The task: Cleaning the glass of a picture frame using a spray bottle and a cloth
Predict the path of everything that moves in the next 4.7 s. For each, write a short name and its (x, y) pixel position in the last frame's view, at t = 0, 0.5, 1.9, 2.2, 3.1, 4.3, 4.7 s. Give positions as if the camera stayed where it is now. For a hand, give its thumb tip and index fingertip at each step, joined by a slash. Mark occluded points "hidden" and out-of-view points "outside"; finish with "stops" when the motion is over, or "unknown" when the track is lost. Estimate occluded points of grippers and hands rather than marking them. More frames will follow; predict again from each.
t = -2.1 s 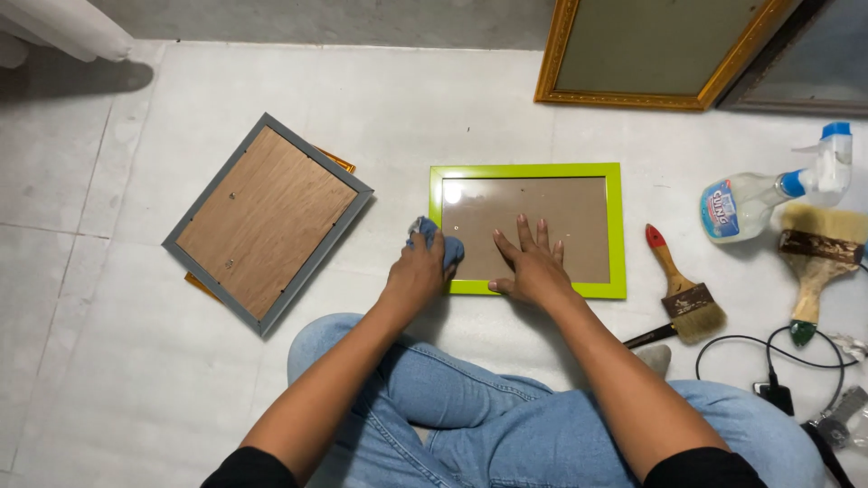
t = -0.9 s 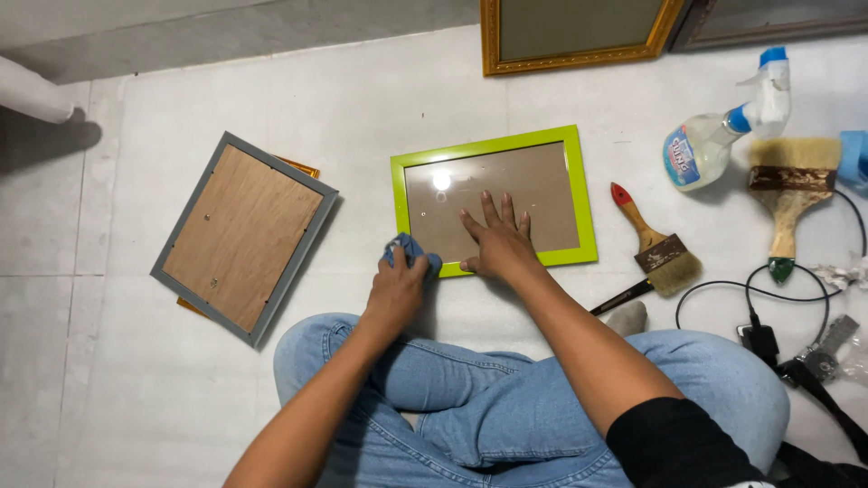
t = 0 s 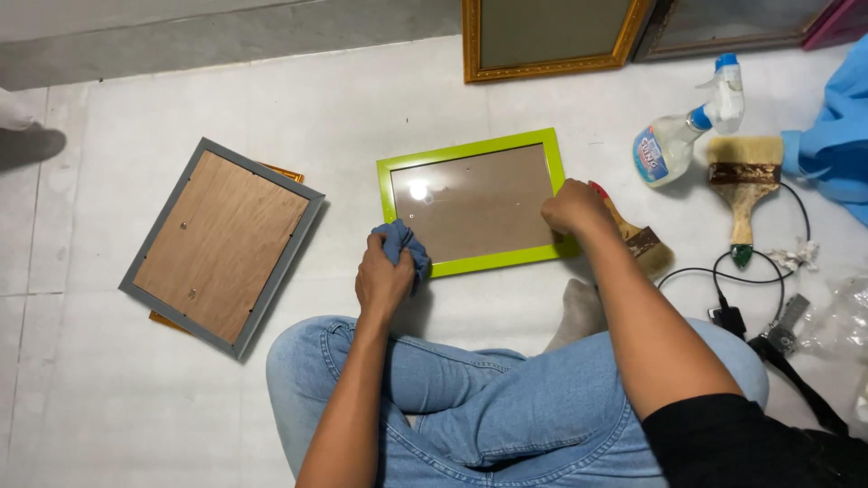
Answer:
blue cloth: (403, 247) (393, 244) (510, 227) (505, 202) (510, 126) (362, 148) (342, 175)
lime green picture frame: (475, 203) (462, 211) (447, 205) stops
left hand: (405, 254)/(387, 240) (393, 243)/(375, 235) (537, 257)/(537, 232) (533, 230)/(535, 216) (514, 148)/(502, 125) (368, 161)/(354, 143) (351, 177)/(325, 167)
right hand: (554, 214)/(565, 200) (541, 213)/(556, 202) (529, 197)/(551, 188) (543, 173)/(571, 173) (511, 223)/(524, 193) (500, 228)/(518, 194) (474, 194)/(499, 184)

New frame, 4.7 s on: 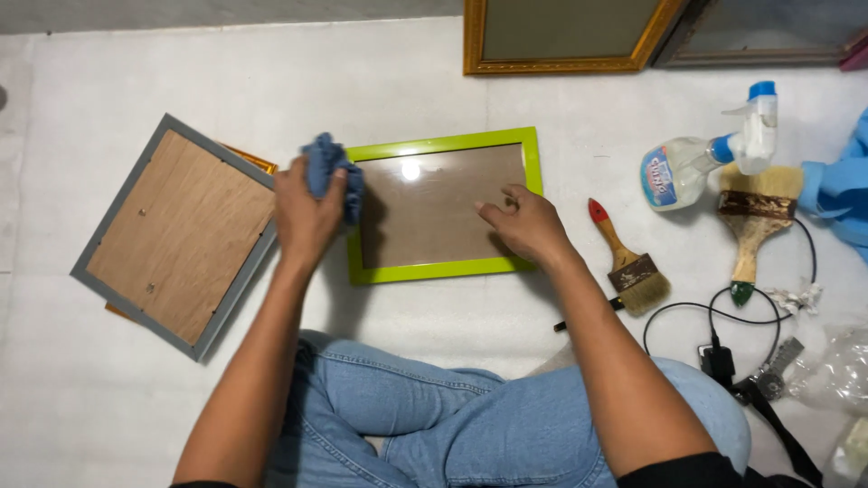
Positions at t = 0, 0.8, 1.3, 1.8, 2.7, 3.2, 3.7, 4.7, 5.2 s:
blue cloth: (332, 174) (532, 218) (547, 212) (549, 199) (573, 170) (500, 220) (443, 195) (554, 216) (525, 207)
left hand: (342, 177)/(314, 163) (376, 205)/(355, 204) (375, 202)/(363, 215) (426, 266)/(427, 254) (481, 319)/(480, 319) (507, 280)/(480, 211) (446, 225)/(427, 165) (539, 218)/(541, 198) (518, 241)/(531, 204)
right hand: (480, 208)/(508, 192) (514, 228)/(532, 212) (529, 206)/(545, 203) (534, 205)/(555, 191) (561, 179)/(583, 164) (481, 209)/(500, 212) (453, 316)/(475, 276) (464, 336)/(480, 292) (455, 349)/(467, 300)

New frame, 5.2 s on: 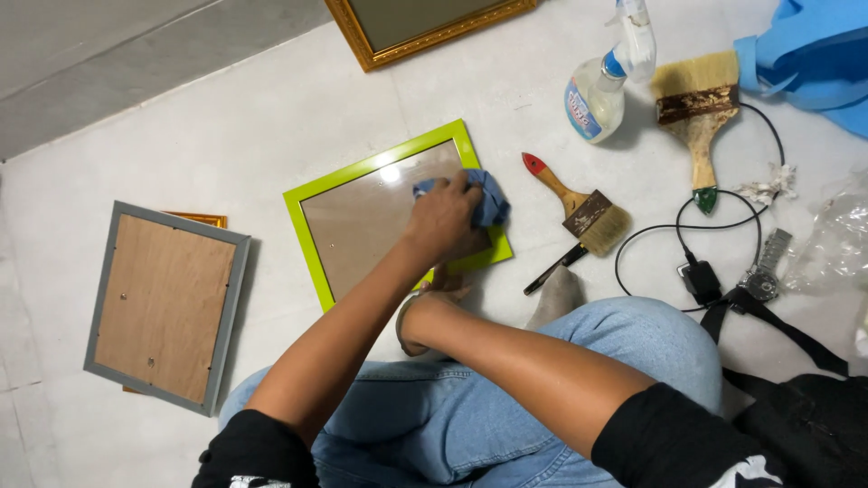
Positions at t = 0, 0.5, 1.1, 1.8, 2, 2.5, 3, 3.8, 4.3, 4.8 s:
blue cloth: (471, 197) (443, 151) (435, 149) (323, 200) (293, 221) (290, 240) (322, 303) (414, 299) (488, 255) (462, 214)
left hand: (474, 233)/(476, 192) (442, 179)/(449, 140) (451, 168)/(459, 142) (326, 214)/(335, 186) (285, 242)/(290, 207) (288, 268)/(271, 225) (314, 320)/(320, 291) (441, 311)/(431, 306) (484, 263)/(482, 238) (460, 224)/(457, 197)
right hand: (436, 360)/(442, 305) (434, 362)/(436, 305) (432, 362)/(433, 308) (437, 344)/(429, 294) (435, 342)/(425, 300) (405, 340)/(421, 318) (409, 346)/(430, 335) (472, 238)/(484, 224) (500, 130)/(519, 97) (482, 146)/(498, 123)

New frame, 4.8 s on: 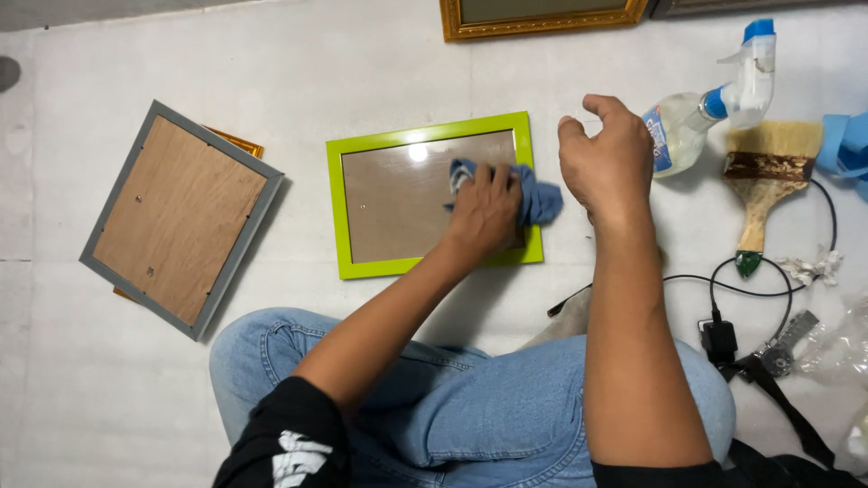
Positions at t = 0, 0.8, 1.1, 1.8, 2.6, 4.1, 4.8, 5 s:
blue cloth: (515, 194) (443, 176) (439, 194) (402, 201) (412, 212) (391, 230) (456, 234) (376, 244)
left hand: (510, 203)/(514, 175) (439, 230)/(433, 192) (398, 190)/(397, 170) (376, 176)/(381, 188) (369, 179)/(392, 179) (366, 208)/(360, 189) (362, 198)/(363, 181) (359, 202)/(359, 184)
right hand: (568, 126)/(586, 108) (446, 189)/(471, 180) (459, 169)/(459, 167) (430, 160)/(461, 166) (451, 217)/(444, 174) (397, 255)/(397, 218) (463, 250)/(460, 221) (371, 266)/(367, 229)

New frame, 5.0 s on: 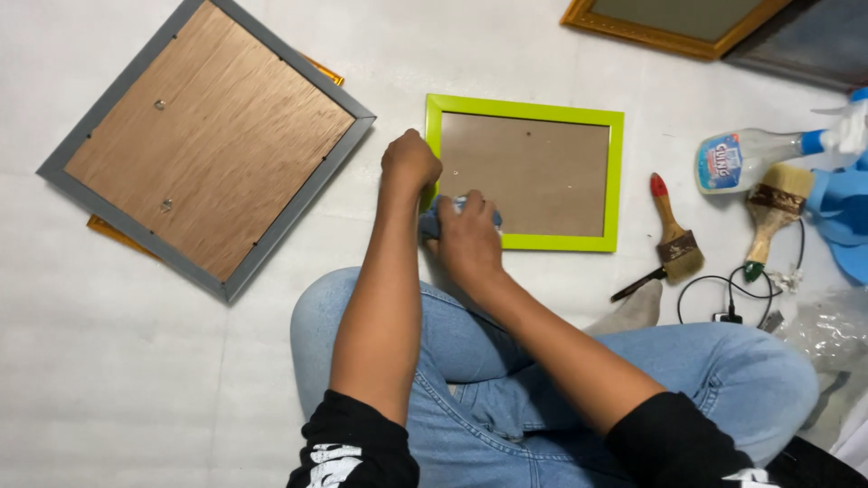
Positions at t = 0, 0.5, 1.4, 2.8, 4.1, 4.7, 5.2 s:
blue cloth: (450, 218) (573, 202) (496, 158) (455, 146) (595, 248) (595, 151) (523, 141)
left hand: (423, 170)/(416, 150) (426, 170)/(419, 147) (429, 177)/(422, 160) (423, 161)/(428, 142) (456, 172)/(459, 107) (498, 216)/(503, 157) (431, 155)/(418, 136)
right hand: (437, 241)/(445, 202) (565, 208)/(588, 190) (489, 167)/(508, 150) (456, 145)/(457, 135) (603, 262)/(605, 242) (593, 151)/(612, 138) (523, 141)/(545, 130)

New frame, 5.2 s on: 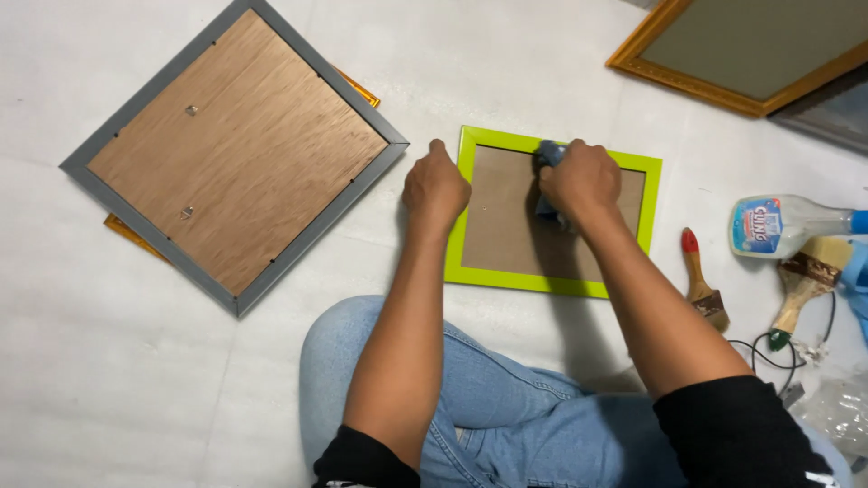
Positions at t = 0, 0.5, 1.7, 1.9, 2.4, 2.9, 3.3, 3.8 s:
blue cloth: (551, 176) (513, 255) (509, 179) (479, 174) (623, 190) (696, 266) (711, 251) (711, 251)
left hand: (456, 180)/(444, 159) (451, 187)/(444, 167) (452, 185)/(438, 171) (447, 186)/(437, 174) (452, 185)/(436, 168) (471, 186)/(447, 180) (483, 190)/(448, 179) (478, 157)/(458, 197)
right hand: (549, 176)/(572, 167) (521, 281)/(514, 254) (504, 199)/(517, 176) (476, 195)/(480, 170) (629, 205)/(631, 183) (697, 267)/(709, 248) (622, 236)/(641, 209) (632, 224)/(640, 224)

